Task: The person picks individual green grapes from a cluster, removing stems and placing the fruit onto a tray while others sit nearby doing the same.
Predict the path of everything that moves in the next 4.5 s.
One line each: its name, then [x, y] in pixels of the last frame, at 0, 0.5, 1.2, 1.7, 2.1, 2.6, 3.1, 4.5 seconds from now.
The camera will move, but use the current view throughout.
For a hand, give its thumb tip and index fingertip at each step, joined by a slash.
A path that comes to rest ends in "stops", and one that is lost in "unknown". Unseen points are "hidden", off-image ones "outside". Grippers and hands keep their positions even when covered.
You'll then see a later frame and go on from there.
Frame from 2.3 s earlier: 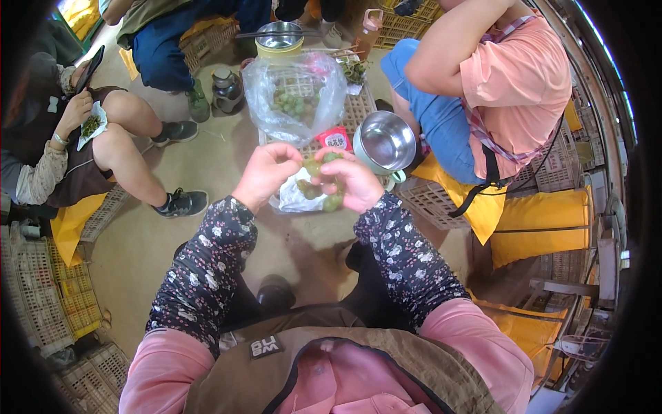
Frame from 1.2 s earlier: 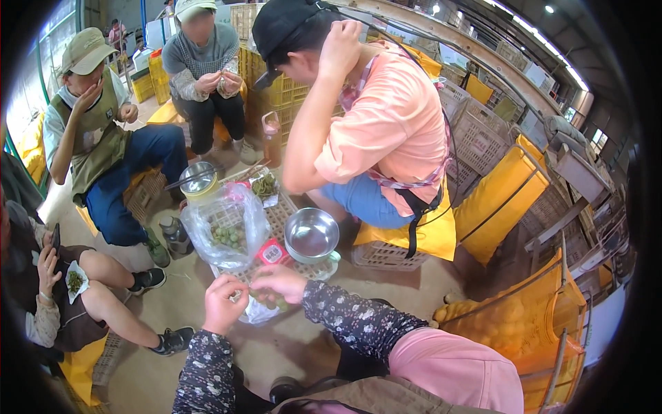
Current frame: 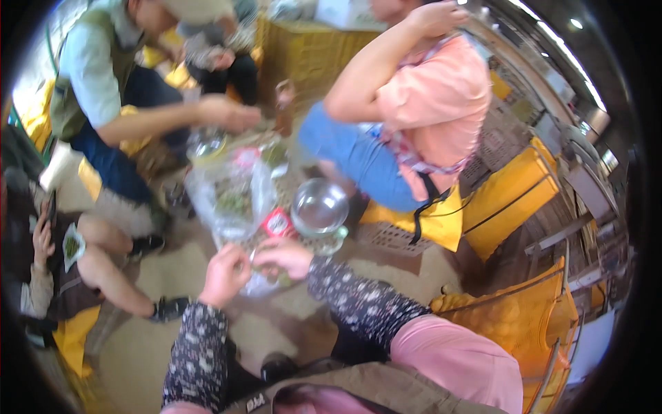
right hand: [255, 259]/[255, 257] [262, 259]/[262, 258] [265, 248]/[266, 248] [260, 250]/[261, 252] stops

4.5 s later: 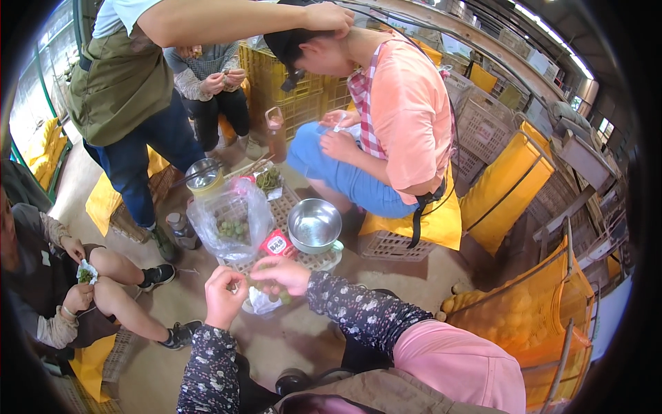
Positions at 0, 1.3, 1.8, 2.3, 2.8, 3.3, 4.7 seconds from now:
cluster of green grapes: [269, 287] [273, 285] [270, 290] [264, 287] [262, 283] [303, 351] [300, 325]
left hand: [243, 282]/[241, 279] [247, 280]/[244, 279] [247, 284]/[249, 286] [238, 277]/[241, 279] [224, 271]/[228, 270] [218, 276]/[220, 275] [220, 278]/[221, 275]
right hand: [253, 274]/[254, 274] [256, 277]/[255, 275] [257, 279]/[253, 280] [257, 279]/[247, 277] [259, 276]/[247, 272] [309, 381]/[271, 375] [300, 340]/[295, 338]

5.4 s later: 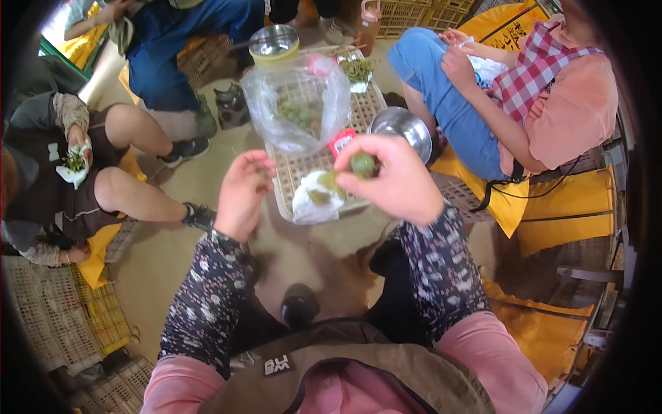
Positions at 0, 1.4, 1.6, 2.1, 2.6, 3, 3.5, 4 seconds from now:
cluster of green grapes: [354, 171] [365, 197] [363, 191] [364, 188] [361, 189] [359, 186] [364, 193] [355, 190]
left hand: [262, 180]/[264, 155] [317, 233]/[324, 224] [300, 210]/[300, 214] [311, 221]/[316, 212] [299, 208]/[301, 206] [287, 188]/[294, 171] [299, 178]/[300, 169] [293, 170]/[301, 160]
right hand: [342, 181]/[345, 170] [355, 203]/[357, 194] [352, 201]/[354, 189] [352, 198]/[355, 187] [352, 200]/[354, 189] [348, 195]/[352, 185] [354, 159]/[348, 158] [350, 156]/[345, 156]

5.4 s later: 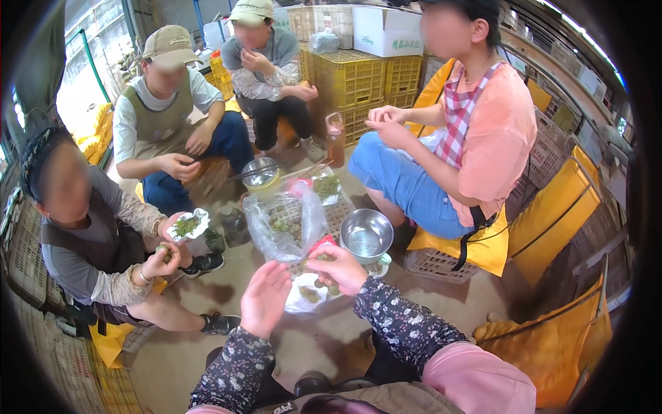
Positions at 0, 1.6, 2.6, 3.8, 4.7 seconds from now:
cluster of green grapes: [327, 273] [341, 260] [337, 257] [324, 269] [321, 268]
left hand: [264, 274]/[276, 264] [339, 370]/[403, 380] [273, 270]/[285, 272] [306, 275]/[305, 261] [304, 275]/[302, 266]
right hand: [310, 262]/[310, 260] [326, 253]/[330, 250] [324, 251]/[325, 250] [317, 278]/[316, 264] [317, 276]/[312, 260]

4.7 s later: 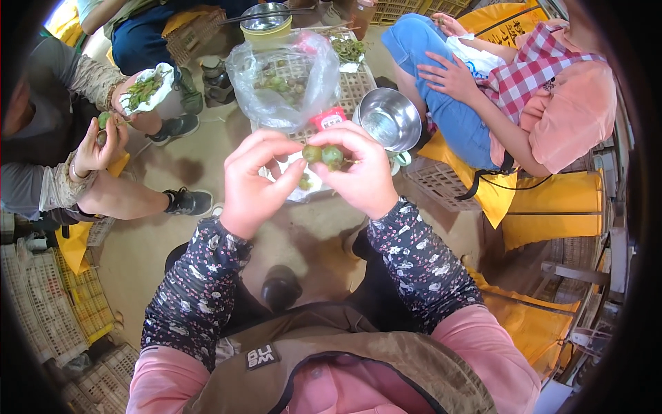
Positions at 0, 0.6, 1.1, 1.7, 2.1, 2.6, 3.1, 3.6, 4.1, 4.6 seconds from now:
cluster of green grapes: [327, 156] [337, 153] [334, 156] [329, 158] [331, 159] [331, 160] [329, 159] [329, 161] [336, 162] [334, 168]
right hand: [318, 167]/[317, 143] [323, 164]/[322, 144] [323, 165]/[322, 143] [325, 169]/[321, 147] [323, 168]/[323, 148] [323, 167]/[321, 145] [324, 169]/[322, 147] [318, 168]/[319, 147] [333, 157]/[328, 140] [328, 158]/[321, 144]

